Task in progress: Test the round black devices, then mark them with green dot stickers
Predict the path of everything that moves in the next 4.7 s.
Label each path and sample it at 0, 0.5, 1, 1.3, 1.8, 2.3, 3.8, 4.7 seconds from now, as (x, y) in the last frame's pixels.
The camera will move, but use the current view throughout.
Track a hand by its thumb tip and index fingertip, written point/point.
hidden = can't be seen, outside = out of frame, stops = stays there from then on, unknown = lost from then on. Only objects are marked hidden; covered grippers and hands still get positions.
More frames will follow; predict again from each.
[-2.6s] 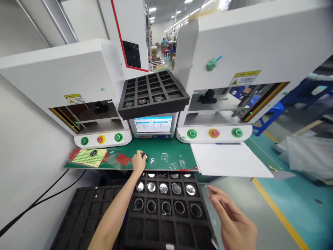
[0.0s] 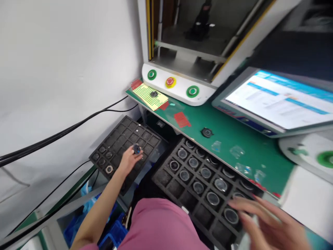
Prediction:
round black device: (137, 149) (243, 190) (246, 167) (261, 176) (299, 222) outside outside (332, 239)
left hand: (137, 148)/(141, 149) (243, 189)/(237, 186) (248, 162)/(241, 164) (262, 167)/(262, 177) (282, 220)/(311, 220) outside outside (313, 230)/outside
right hand: (230, 209)/(245, 195) (250, 194)/(268, 189) (294, 146)/(292, 147) (289, 152)/(299, 148) (314, 224)/outside outside outside outside

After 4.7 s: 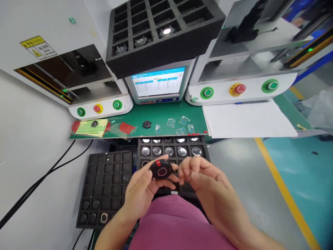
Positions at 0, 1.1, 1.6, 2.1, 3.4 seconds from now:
round black device: (161, 169) (172, 190) (176, 190) (181, 194) (167, 170)
left hand: (154, 172)/(167, 159) (175, 193)/(185, 186) (181, 193)/(191, 186) (170, 170)/(190, 201) (163, 152)/(175, 175)
right hand: (188, 172)/(193, 178) (176, 181)/(169, 181) (180, 180)/(170, 185) (182, 218)/(202, 189) (166, 181)/(180, 169)

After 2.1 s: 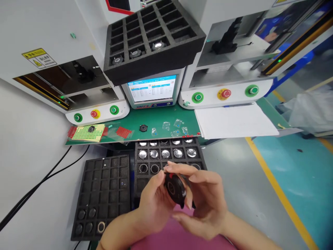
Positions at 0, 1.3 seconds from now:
round black device: (175, 188) (162, 168)
left hand: (165, 167)/(183, 194) (158, 152)/(170, 173)
right hand: (177, 210)/(191, 181) (162, 179)/(174, 166)

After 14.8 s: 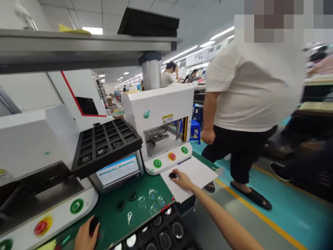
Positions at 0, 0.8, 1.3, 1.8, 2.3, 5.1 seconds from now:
round black device: (121, 205) (121, 205) (120, 204) (121, 204) (76, 218) (52, 185)
round black device: (133, 197) (133, 197) (131, 198) (131, 196) hidden (156, 139)
right hand: (170, 177)/(170, 173) (166, 182)/(165, 177) (128, 199)/(129, 192) (128, 198)/(129, 191) (128, 201)/(129, 194) (155, 145)/(156, 144)

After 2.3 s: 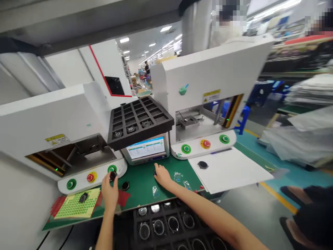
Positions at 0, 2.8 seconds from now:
round black device: (112, 176) (94, 149)
left hand: (116, 175)/(113, 170) (90, 152)/(89, 151)
right hand: (153, 173)/(154, 168) (185, 126)/(186, 124)

